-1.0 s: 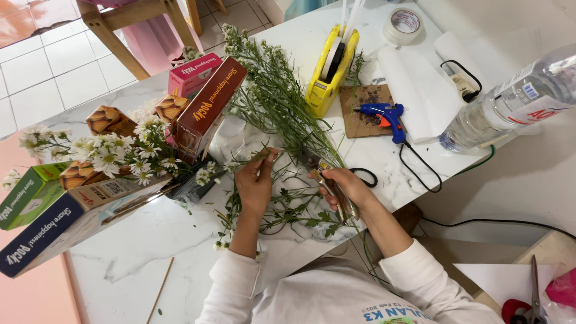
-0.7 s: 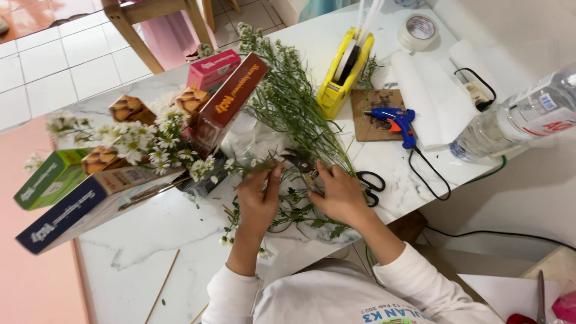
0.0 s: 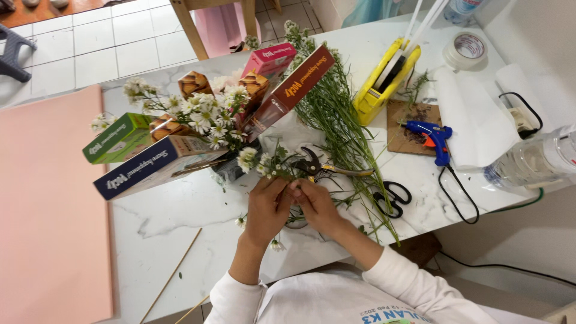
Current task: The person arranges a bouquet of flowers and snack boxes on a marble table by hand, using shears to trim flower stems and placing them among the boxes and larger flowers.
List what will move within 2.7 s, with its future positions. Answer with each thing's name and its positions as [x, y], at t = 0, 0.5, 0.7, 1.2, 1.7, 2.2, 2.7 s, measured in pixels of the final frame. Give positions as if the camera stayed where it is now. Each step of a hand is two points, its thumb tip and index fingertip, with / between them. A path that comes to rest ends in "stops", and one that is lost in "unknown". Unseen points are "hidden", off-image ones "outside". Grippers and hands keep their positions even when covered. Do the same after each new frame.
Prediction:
small white flower sprig: [265, 167] [264, 170] [273, 153] [309, 144] [294, 143] [384, 88] [371, 66]
bouquet of Pocky boxes and flowers: [214, 121] [214, 121] [214, 121] [214, 121] [220, 122] [229, 130] [231, 130]
left hand: [291, 182]/[291, 188] [269, 187]/[274, 192] [281, 182]/[280, 190] [259, 178]/[251, 154] [255, 168]/[237, 141] [242, 177]/[213, 185] [245, 155]/[205, 154]
right hand: [295, 189]/[292, 201] [284, 202]/[281, 181] [287, 198]/[280, 191] [294, 172]/[288, 169] [277, 173]/[272, 173] [291, 135]/[289, 128] [290, 144]/[288, 132]

